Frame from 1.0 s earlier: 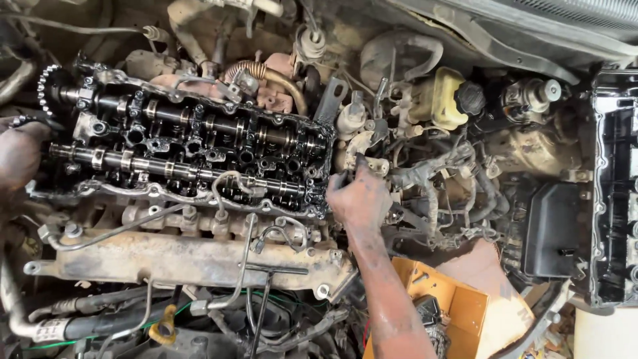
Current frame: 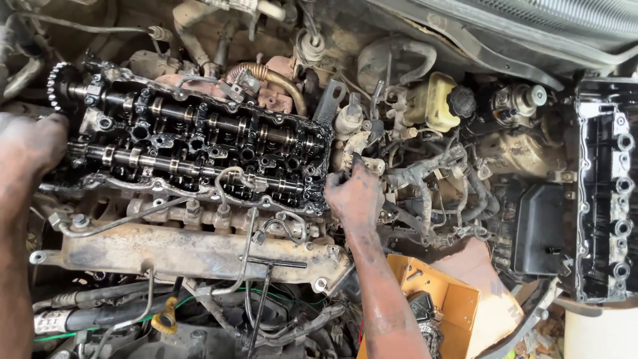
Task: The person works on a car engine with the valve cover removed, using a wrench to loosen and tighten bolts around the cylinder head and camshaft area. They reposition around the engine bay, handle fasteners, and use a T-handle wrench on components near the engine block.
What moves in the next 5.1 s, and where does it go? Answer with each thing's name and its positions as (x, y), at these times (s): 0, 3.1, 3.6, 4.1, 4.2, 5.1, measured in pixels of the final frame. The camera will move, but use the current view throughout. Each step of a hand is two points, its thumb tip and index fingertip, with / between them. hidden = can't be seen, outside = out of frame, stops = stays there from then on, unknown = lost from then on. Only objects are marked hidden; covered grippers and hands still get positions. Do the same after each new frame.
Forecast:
left hand: (44, 137)/(44, 138) (3, 128)/(17, 124) (57, 127)/(33, 129) (71, 128)/(43, 125) (68, 126)/(32, 115) (60, 125)/(36, 120)
right hand: (336, 174)/(355, 168) (327, 189)/(368, 171) (400, 291)/(412, 264) (373, 275)/(380, 254) (366, 268)/(372, 244) (338, 225)/(355, 182)

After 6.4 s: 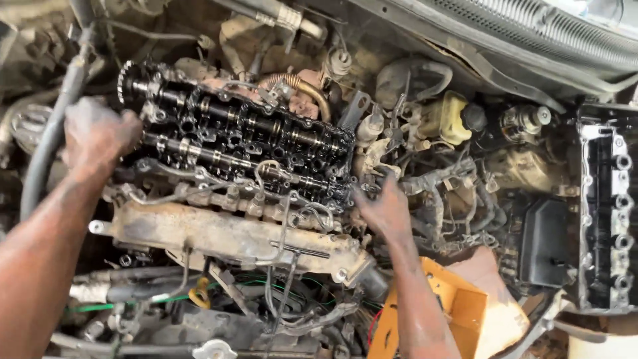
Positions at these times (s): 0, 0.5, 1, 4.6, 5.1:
camshaft with sprocket: (224, 162) (224, 163) (233, 169) hidden (239, 167)
right hand: (358, 193)/(394, 172) (375, 156)/(394, 157) (408, 135)/(404, 125) (409, 155)/(409, 152) (488, 316)/(486, 301)

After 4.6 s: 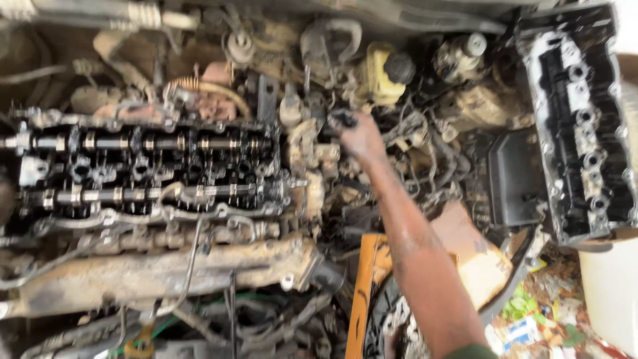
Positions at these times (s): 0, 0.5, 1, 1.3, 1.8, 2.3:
T-handle socket wrench: (234, 331) (234, 331) (234, 331) (234, 331) (232, 340) (267, 344)
right hand: (334, 126)/(337, 121) (432, 299)/(431, 280) outside outside outside outside

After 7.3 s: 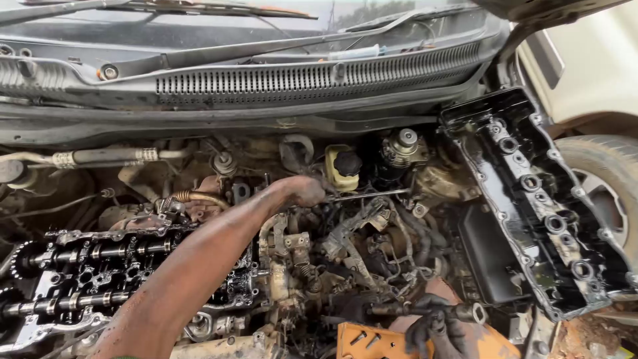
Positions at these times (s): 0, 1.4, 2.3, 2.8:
T-handle socket wrench: (364, 195) (350, 210) (345, 206) (355, 208)
steel socket extension bar: (427, 311) (409, 160) (395, 152) (409, 163)
left hand: (318, 199)/(319, 200) (314, 214)/(323, 208) (317, 210)/(323, 207) (436, 128)/(416, 116)
right hand: (436, 311)/(423, 306) (404, 143)/(403, 142) (387, 183)/(382, 192) (389, 186)/(386, 196)

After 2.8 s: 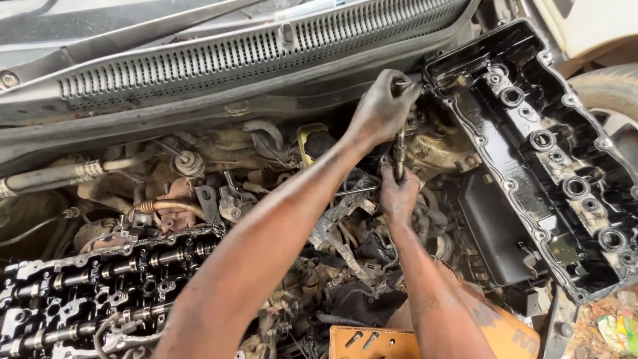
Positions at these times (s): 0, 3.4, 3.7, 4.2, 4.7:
T-handle socket wrench: (351, 191) (347, 184) (327, 209) (345, 189) (350, 198)
left hand: (425, 90)/(403, 78) outside (229, 254)/(238, 227) (281, 212)/(299, 199) (285, 208)/(292, 199)
right hand: (385, 163)/(384, 174) (407, 156)/(413, 162) (422, 175)/(432, 165) (444, 168)/(435, 151) (424, 128)/(412, 145)

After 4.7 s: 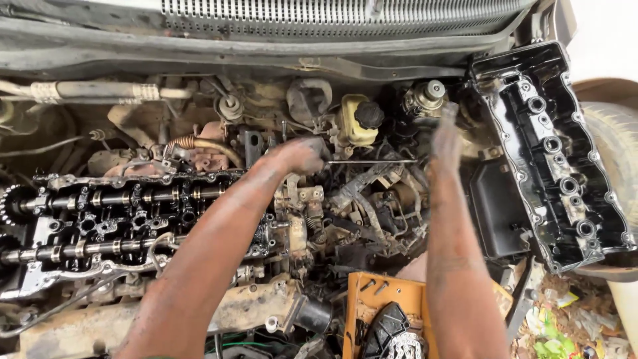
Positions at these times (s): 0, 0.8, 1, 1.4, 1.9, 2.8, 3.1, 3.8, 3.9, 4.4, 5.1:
left hand: (316, 161)/(319, 155) (319, 167)/(332, 159) (319, 166)/(329, 165) (319, 165)/(333, 162) (330, 166)/(333, 164) (332, 166)/(335, 156) (322, 166)/(336, 154) (324, 166)/(334, 157) (324, 166)/(334, 157) (328, 167)/(336, 157) (326, 171)/(336, 163)
right hand: (448, 112)/(432, 126) (465, 151)/(452, 142) (452, 155)/(440, 141) (427, 147)/(445, 136) (438, 146)/(436, 135) (441, 132)/(436, 128) (437, 144)/(439, 133) (434, 142)/(427, 132) (432, 137)/(431, 125) (440, 131)/(426, 132) (435, 133)/(421, 134)

